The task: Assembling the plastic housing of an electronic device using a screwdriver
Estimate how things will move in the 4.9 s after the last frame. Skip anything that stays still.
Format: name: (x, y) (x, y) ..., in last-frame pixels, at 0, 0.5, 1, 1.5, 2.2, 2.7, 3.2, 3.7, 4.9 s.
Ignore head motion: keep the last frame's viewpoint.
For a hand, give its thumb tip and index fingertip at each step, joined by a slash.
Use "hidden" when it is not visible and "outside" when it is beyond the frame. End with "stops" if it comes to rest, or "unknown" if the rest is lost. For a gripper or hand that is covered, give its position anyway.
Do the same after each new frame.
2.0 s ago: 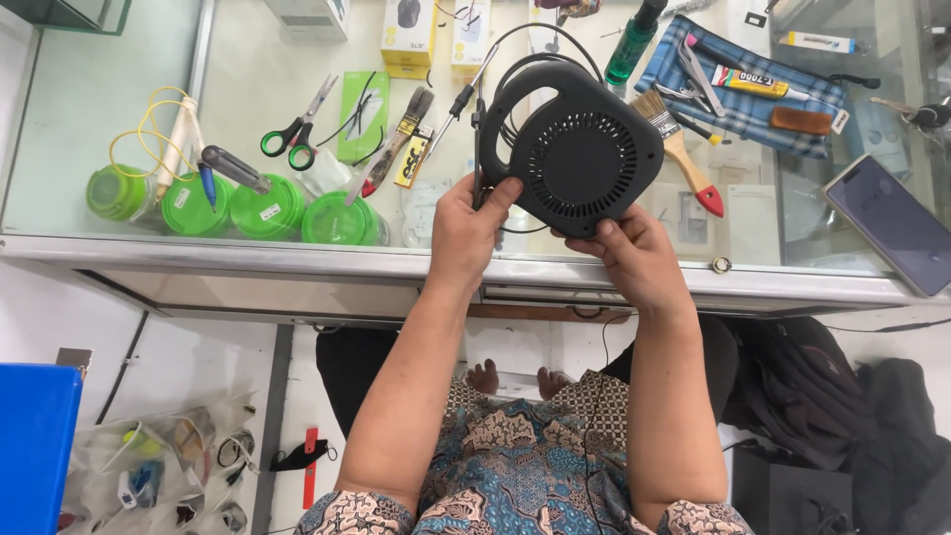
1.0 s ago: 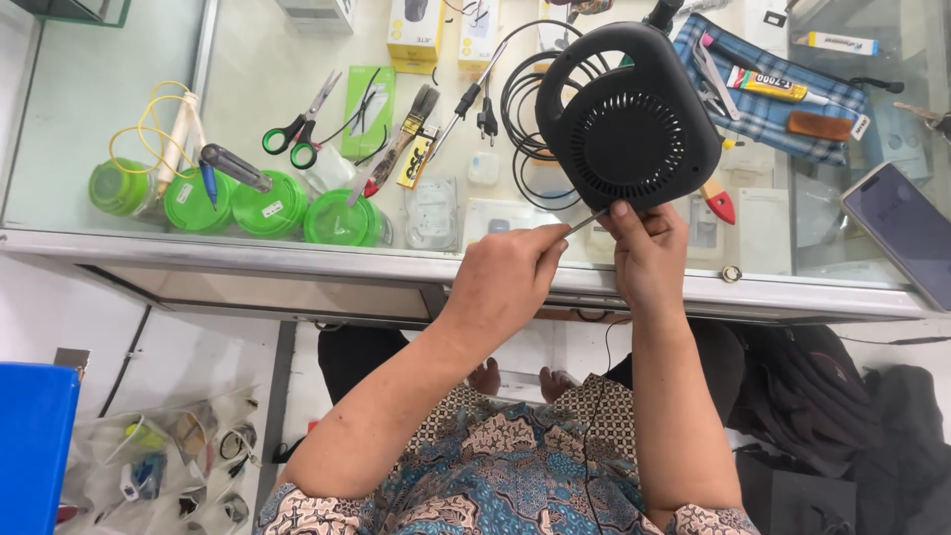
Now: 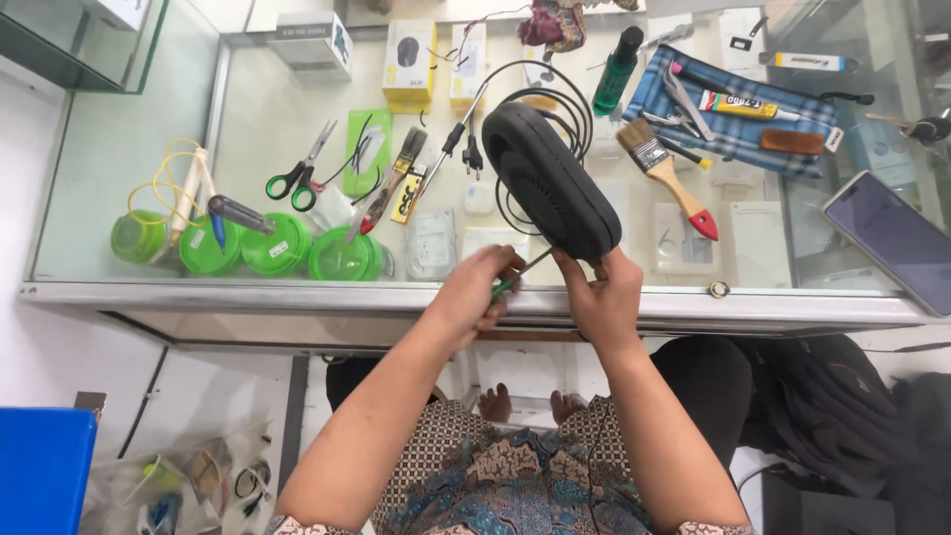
black cable reel with blue socket face: (551, 180) (554, 180) (560, 181) (570, 168) (557, 172) (573, 168) (572, 172) (575, 169) (576, 161)
green-handled screwdriver: (514, 278) (542, 259) (534, 278) (551, 248) (540, 263) (535, 255) (552, 259) (549, 246) (550, 249)
left hand: (511, 250)/(523, 263) (531, 275)/(542, 247) (545, 260)/(560, 276) (536, 269)/(545, 239) (544, 256)/(560, 267) (537, 261)/(517, 250) (548, 259)/(565, 272) (536, 260)/(546, 232) (555, 259)/(528, 261)
right hand: (564, 251)/(574, 245) (571, 243)/(580, 234) (574, 253)/(586, 242) (576, 247)/(591, 237) (572, 245)/(584, 232) (573, 244)/(588, 228) (583, 251)/(597, 237) (579, 242)/(593, 230) (582, 240)/(592, 225)

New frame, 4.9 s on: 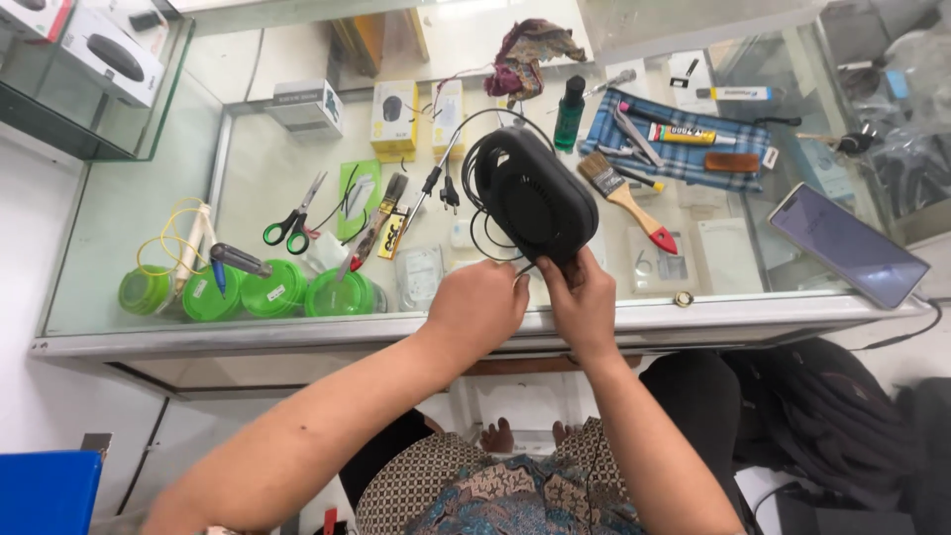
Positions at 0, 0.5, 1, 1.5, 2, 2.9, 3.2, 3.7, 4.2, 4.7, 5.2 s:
black cable reel with blue socket face: (535, 193) (542, 192) (538, 203) (534, 199) (519, 211) (490, 263) (503, 244) (503, 254) (509, 252) stops
green-handled screwdriver: (520, 273) (523, 274) (526, 276) (433, 233) (414, 210) (386, 264) (405, 270) (405, 268) (423, 260) stops
left hand: (524, 282)/(501, 286) (528, 275)/(532, 281) (501, 285)/(502, 273) (470, 227)/(461, 197) (442, 201)/(444, 185) (397, 254)/(416, 230) (441, 261)/(422, 226) (435, 252)/(427, 219) (467, 264)/(431, 233) stops
right hand: (549, 263)/(556, 249) (556, 261)/(563, 253) (564, 254)/(562, 243) (575, 245)/(568, 208) (563, 251)/(562, 219) (538, 292)/(540, 259) (578, 277)/(583, 215) (563, 269)/(562, 227) (562, 272)/(557, 242) stops

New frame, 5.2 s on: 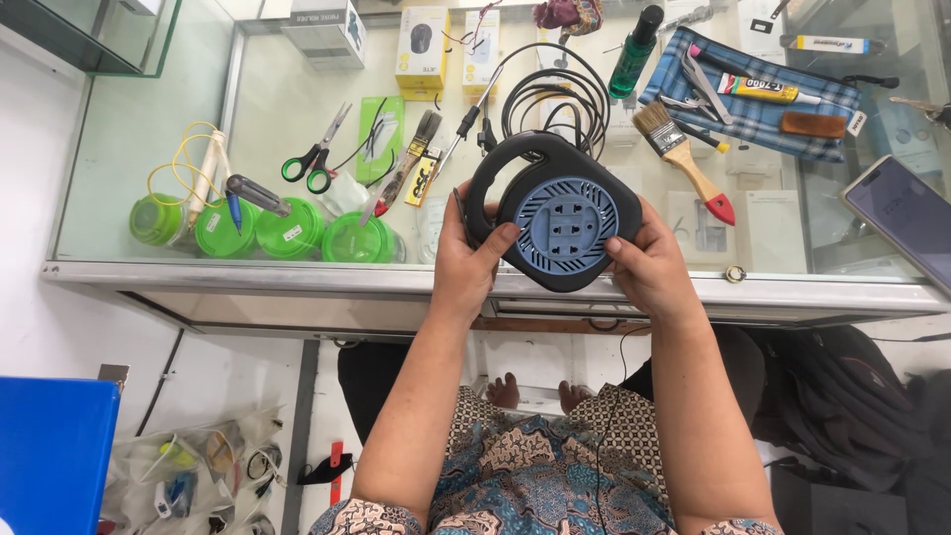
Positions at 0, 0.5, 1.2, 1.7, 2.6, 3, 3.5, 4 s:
black cable reel with blue socket face: (556, 211) (554, 211) (556, 188) (558, 194) (544, 191) (531, 212) (509, 188) (531, 206)
green-handled screwdriver: (461, 208) (461, 209) hidden hidden (462, 229) (450, 256) (417, 208) hidden
left hand: (511, 225)/(477, 186) (509, 223)/(479, 187) (571, 229)/(540, 188) (556, 234)/(560, 194) (485, 227)/(484, 196) (474, 239)/(474, 207) (468, 206)/(458, 194) (484, 247)/(466, 201)
right hand: (608, 242)/(608, 201) (606, 239)/(606, 197) (610, 235)/(603, 197) (606, 243)/(601, 198) (601, 268)/(585, 213) (582, 248)/(601, 182) (565, 190)/(569, 156) (585, 211)/(584, 171)

